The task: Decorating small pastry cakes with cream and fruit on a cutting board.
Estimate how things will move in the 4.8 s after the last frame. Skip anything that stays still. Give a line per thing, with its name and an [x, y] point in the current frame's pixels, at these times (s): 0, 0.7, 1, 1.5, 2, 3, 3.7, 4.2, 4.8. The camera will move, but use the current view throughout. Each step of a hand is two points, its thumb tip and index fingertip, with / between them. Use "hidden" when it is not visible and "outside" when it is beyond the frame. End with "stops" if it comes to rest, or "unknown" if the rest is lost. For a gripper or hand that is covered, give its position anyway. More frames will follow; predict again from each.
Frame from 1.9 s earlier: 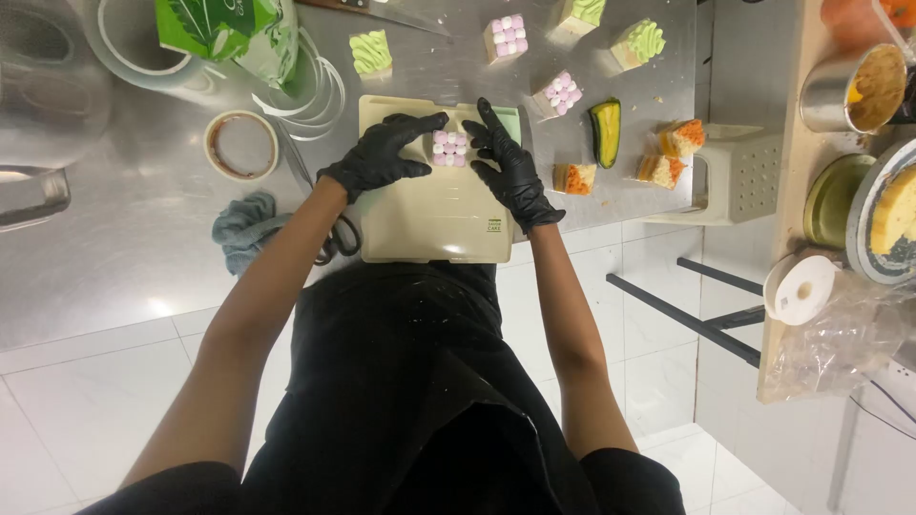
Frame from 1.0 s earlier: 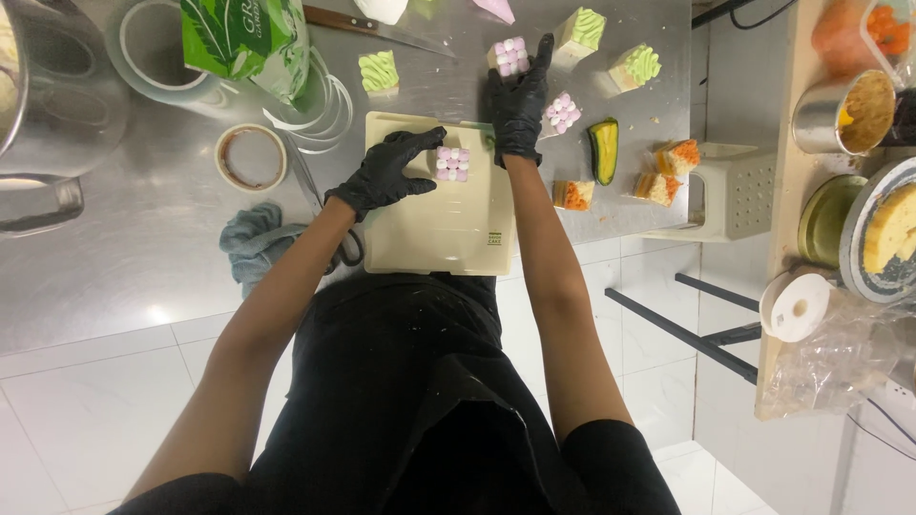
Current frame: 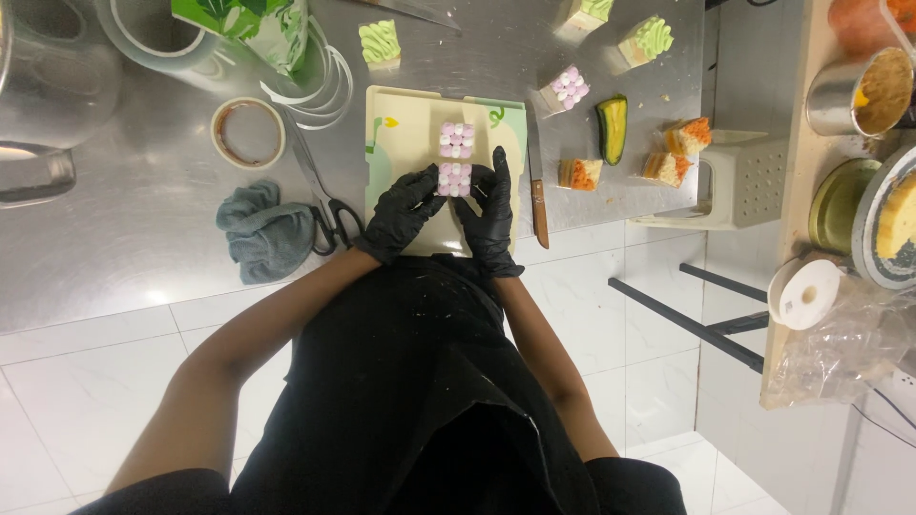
small cake with pink and white cream dots: [564, 90] [564, 90] [564, 90] [564, 90] [564, 90] [564, 90] [564, 90] [573, 124] [457, 207]
left hand: [440, 201]/[438, 172] [438, 196]/[438, 168] [437, 195]/[439, 168] [436, 194]/[438, 167] [436, 194]/[438, 167] [438, 192]/[440, 168] [434, 189]/[430, 159] [425, 210]/[423, 172] [441, 222]/[447, 200]
right hand: [453, 200]/[499, 151] [453, 196]/[494, 150] [452, 197]/[495, 151] [452, 196]/[492, 151] [453, 198]/[492, 155] [466, 196]/[494, 156] [545, 118]/[603, 69] [555, 146]/[620, 96] [455, 224]/[495, 174]

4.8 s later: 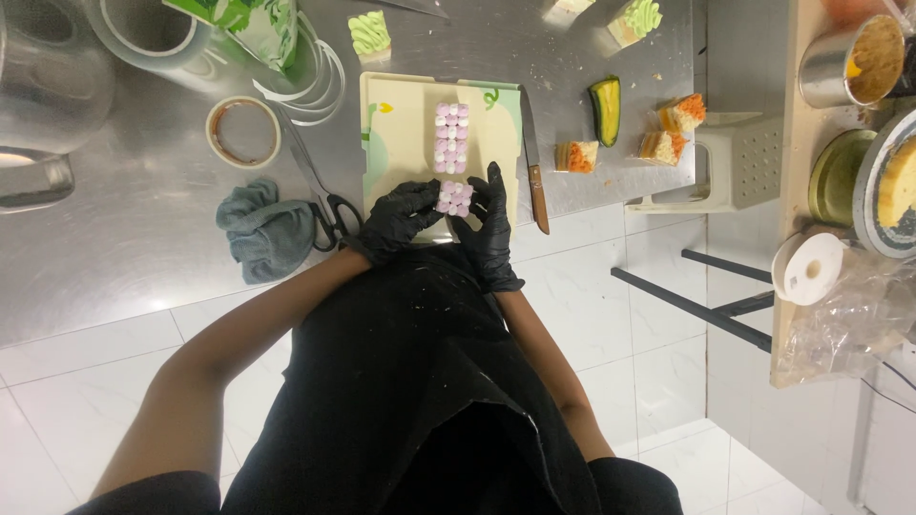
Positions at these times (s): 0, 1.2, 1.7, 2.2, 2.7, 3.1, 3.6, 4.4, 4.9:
small cake with orange and beige topping: [577, 156] [577, 156] [577, 156] [577, 156] [588, 160] [462, 214] [404, 120] [403, 111] [443, 203]
left hand: [438, 216]/[443, 194] [435, 206]/[437, 178] [434, 206]/[432, 176] [434, 205]/[428, 175] [404, 195]/[396, 161] [439, 246]/[450, 177] [408, 148]/[403, 93] [417, 144]/[387, 95] [441, 246]/[415, 178]
right hand: [451, 218]/[492, 167] [446, 208]/[482, 167] [453, 209]/[473, 177] [510, 205]/[538, 184] [566, 171]/[628, 160] [450, 238]/[518, 152] [542, 197]/[581, 154] [543, 212]/[577, 176] [435, 247]/[480, 150]

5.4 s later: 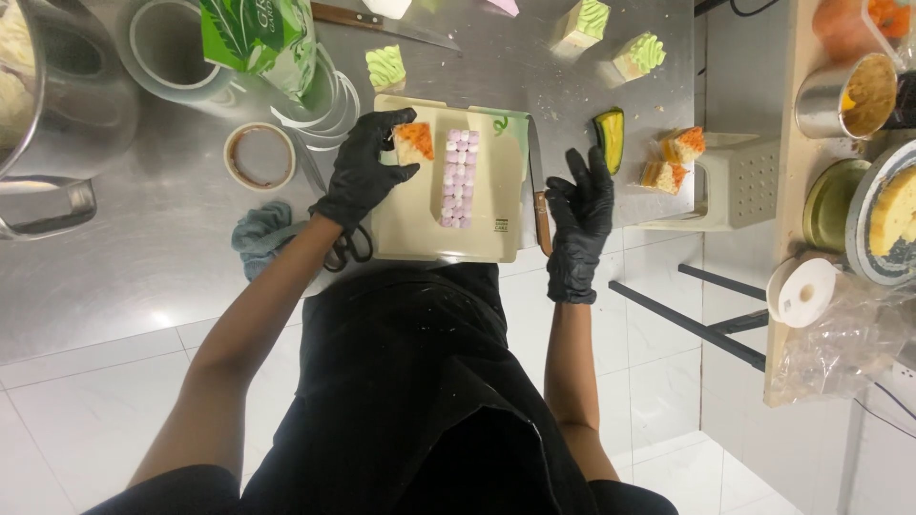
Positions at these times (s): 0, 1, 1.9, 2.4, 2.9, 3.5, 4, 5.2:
small cake with orange and beige topping: [663, 176] [663, 176] [657, 168] [647, 157] [584, 184] [430, 245] [445, 252] [429, 170]
left hand: [414, 167]/[409, 117] [420, 162]/[425, 110] [364, 144]/[377, 104] [355, 156]/[366, 121] [427, 214]/[435, 154] [416, 268]/[431, 203] [426, 272]/[451, 214] [429, 194]/[421, 141]
right hand: [547, 200]/[594, 153] [576, 226]/[602, 199] [620, 181]/[685, 184] [622, 167]/[690, 171] [559, 207]/[631, 160] [453, 254]/[492, 155] [441, 269]/[455, 188] [526, 231]/[572, 191]

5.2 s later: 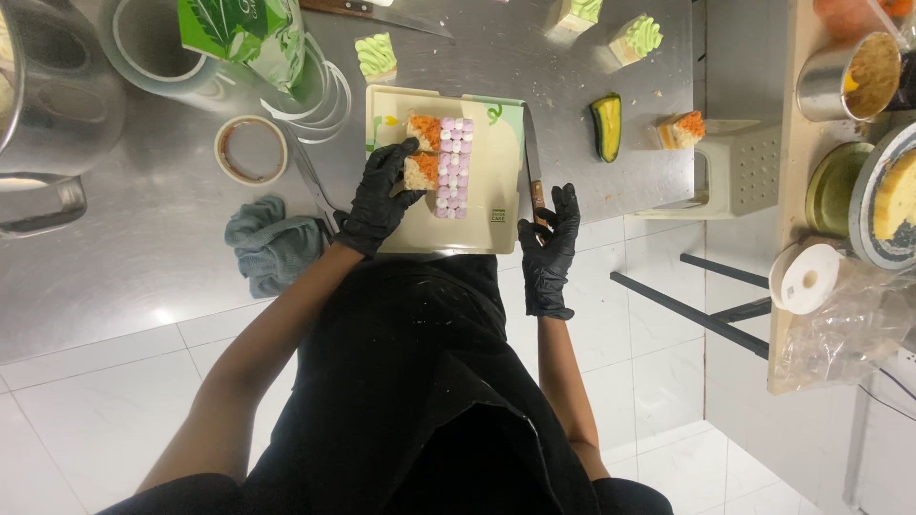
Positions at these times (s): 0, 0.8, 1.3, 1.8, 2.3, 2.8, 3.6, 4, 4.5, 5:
small cake with orange and beige topping: [681, 130] [681, 130] [644, 155] [417, 240] [393, 205] [400, 204] [412, 204] stops
left hand: [423, 195]/[413, 143] [411, 193]/[376, 137] [392, 210]/[363, 143] [411, 256]/[398, 202] [398, 227]/[381, 177] [401, 227]/[387, 183] [409, 222]/[389, 173] [414, 222]/[396, 175] [416, 219]/[393, 169] [393, 211]/[391, 195]
right hand: [522, 228]/[565, 187] [637, 163]/[705, 151] [617, 158]/[700, 145] [411, 272]/[486, 200] [401, 249]/[436, 193] [406, 243]/[441, 190] [470, 242]/[499, 208] [451, 226]/[480, 188] [460, 225]/[481, 187] [477, 203]/[470, 198]

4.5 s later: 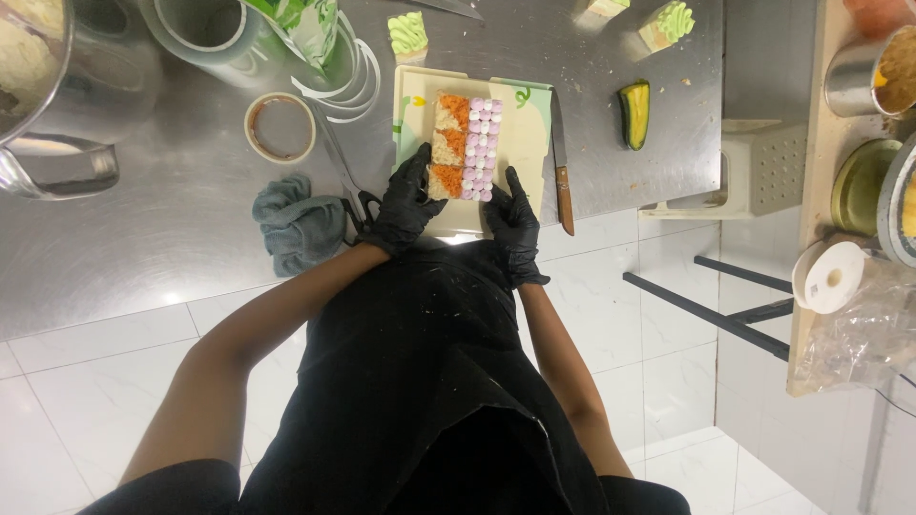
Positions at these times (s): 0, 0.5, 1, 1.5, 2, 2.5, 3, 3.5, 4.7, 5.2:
left hand: [446, 197]/[427, 144] [425, 185]/[422, 170] [429, 179]/[428, 167] [430, 180]/[430, 170] [425, 176]/[426, 167] [428, 203]/[421, 155] [421, 196]/[421, 155] [425, 142]/[424, 138] [437, 147]/[432, 146] [436, 148]/[430, 143]
right hand: [488, 207]/[513, 169] [508, 184]/[501, 179] [501, 183]/[497, 182] [496, 182]/[496, 181] [493, 184]/[493, 182] [508, 194]/[504, 180] [505, 202]/[503, 184] [504, 204]/[503, 185] [453, 157]/[445, 142] [454, 157]/[445, 143]

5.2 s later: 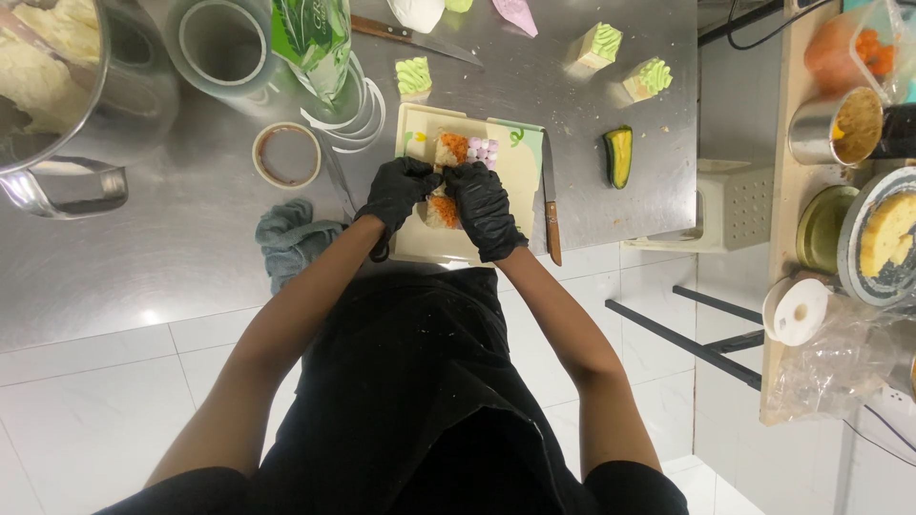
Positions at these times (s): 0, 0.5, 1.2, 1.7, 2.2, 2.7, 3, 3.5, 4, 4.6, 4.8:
left hand: [438, 179]/[432, 174] [441, 143]/[431, 150] [440, 144]/[435, 149] [454, 161]/[425, 133] [465, 165]/[434, 129] [464, 162]/[442, 134] [464, 164]/[441, 136] [466, 166]/[444, 138] [457, 166]/[432, 131] [455, 201]/[424, 135] [456, 202]/[425, 136]
right hand: [456, 188]/[447, 175] [457, 154]/[450, 125] [446, 161]/[447, 136] [522, 146]/[521, 130] [501, 176]/[499, 170] [500, 173]/[498, 171] [499, 173]/[498, 172] [498, 174]/[497, 175] [499, 191]/[495, 186] [494, 200]/[491, 193] [494, 201]/[491, 194]

